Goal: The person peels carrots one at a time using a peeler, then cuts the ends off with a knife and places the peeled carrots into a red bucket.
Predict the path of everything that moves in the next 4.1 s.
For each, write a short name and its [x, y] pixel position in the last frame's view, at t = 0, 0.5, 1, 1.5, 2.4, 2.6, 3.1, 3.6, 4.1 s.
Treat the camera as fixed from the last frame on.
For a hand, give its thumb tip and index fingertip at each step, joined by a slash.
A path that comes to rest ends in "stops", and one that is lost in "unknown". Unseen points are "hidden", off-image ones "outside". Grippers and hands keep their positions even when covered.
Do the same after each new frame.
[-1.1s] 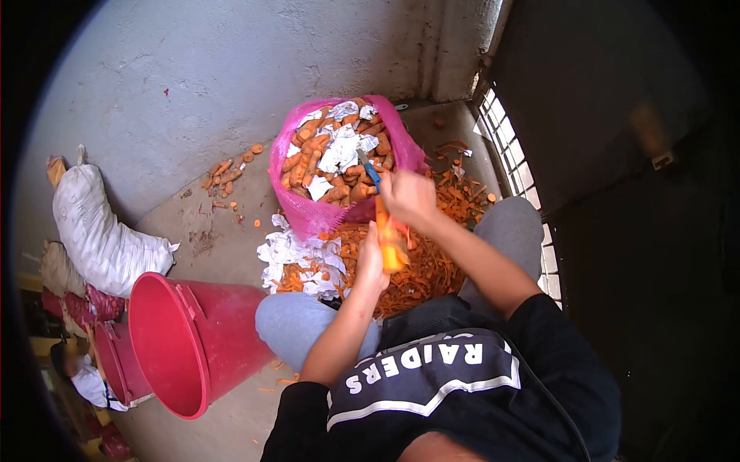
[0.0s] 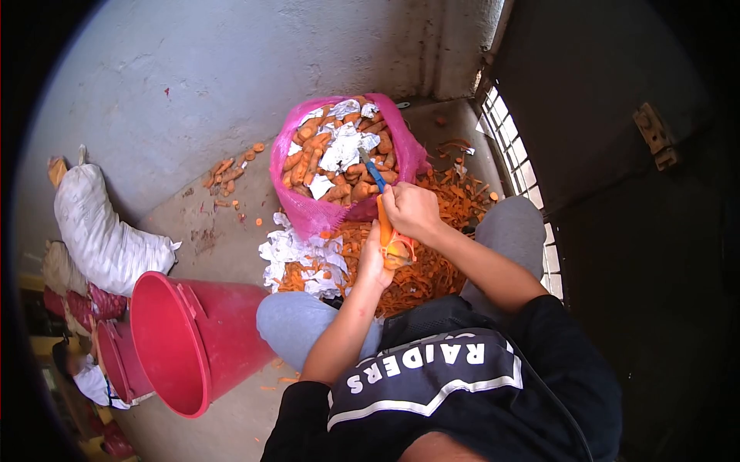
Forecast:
orange carrot: [387, 232] [390, 240] [385, 232] [396, 245] [375, 230] [393, 248] [388, 225] [398, 233] [384, 230]
orange-red Y-shaped peeler: [400, 241] [413, 201] [400, 240] [415, 183] [390, 237] [398, 202] [404, 229] [406, 189] [408, 219]
left hand: [378, 221]/[399, 220] [376, 225]/[398, 222] [376, 220]/[395, 215] [384, 228]/[406, 231] [360, 219]/[378, 216] [376, 231]/[395, 233] [375, 215]/[394, 213] [382, 220]/[400, 224] [372, 216]/[391, 217]
right hand: [388, 187]/[398, 202] [412, 154]/[414, 169] [384, 190]/[392, 202] [427, 133]/[428, 150] [376, 185]/[383, 201] [396, 153]/[403, 170] [396, 177]/[404, 194] [410, 140]/[413, 159] [409, 167]/[410, 188]

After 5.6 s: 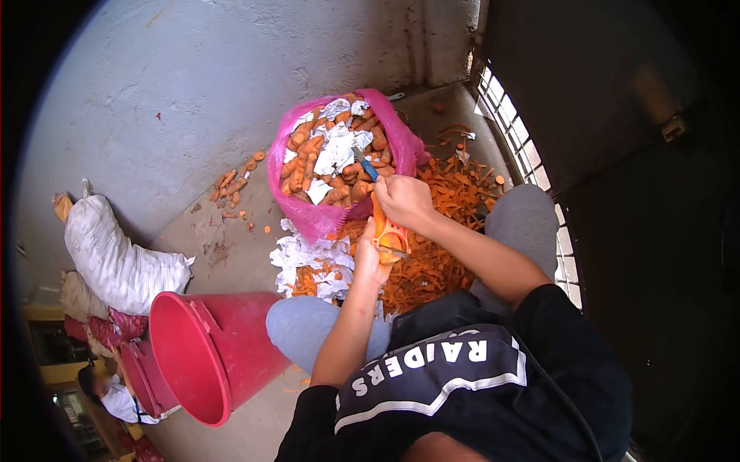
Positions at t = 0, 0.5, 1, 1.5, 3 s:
orange carrot: [383, 228] [385, 231] [388, 236] [383, 232] [390, 242]
orange-red Y-shaped peeler: [392, 232] [399, 219] [396, 219] [398, 228] [397, 192]
left hand: [369, 217]/[388, 213] [370, 220]/[389, 216] [376, 220]/[395, 217] [367, 219]/[384, 215] [374, 231]/[396, 230]
right hand: [379, 180]/[389, 197] [393, 165]/[398, 186] [389, 169]/[397, 187] [385, 174]/[393, 195] [404, 139]/[407, 156]

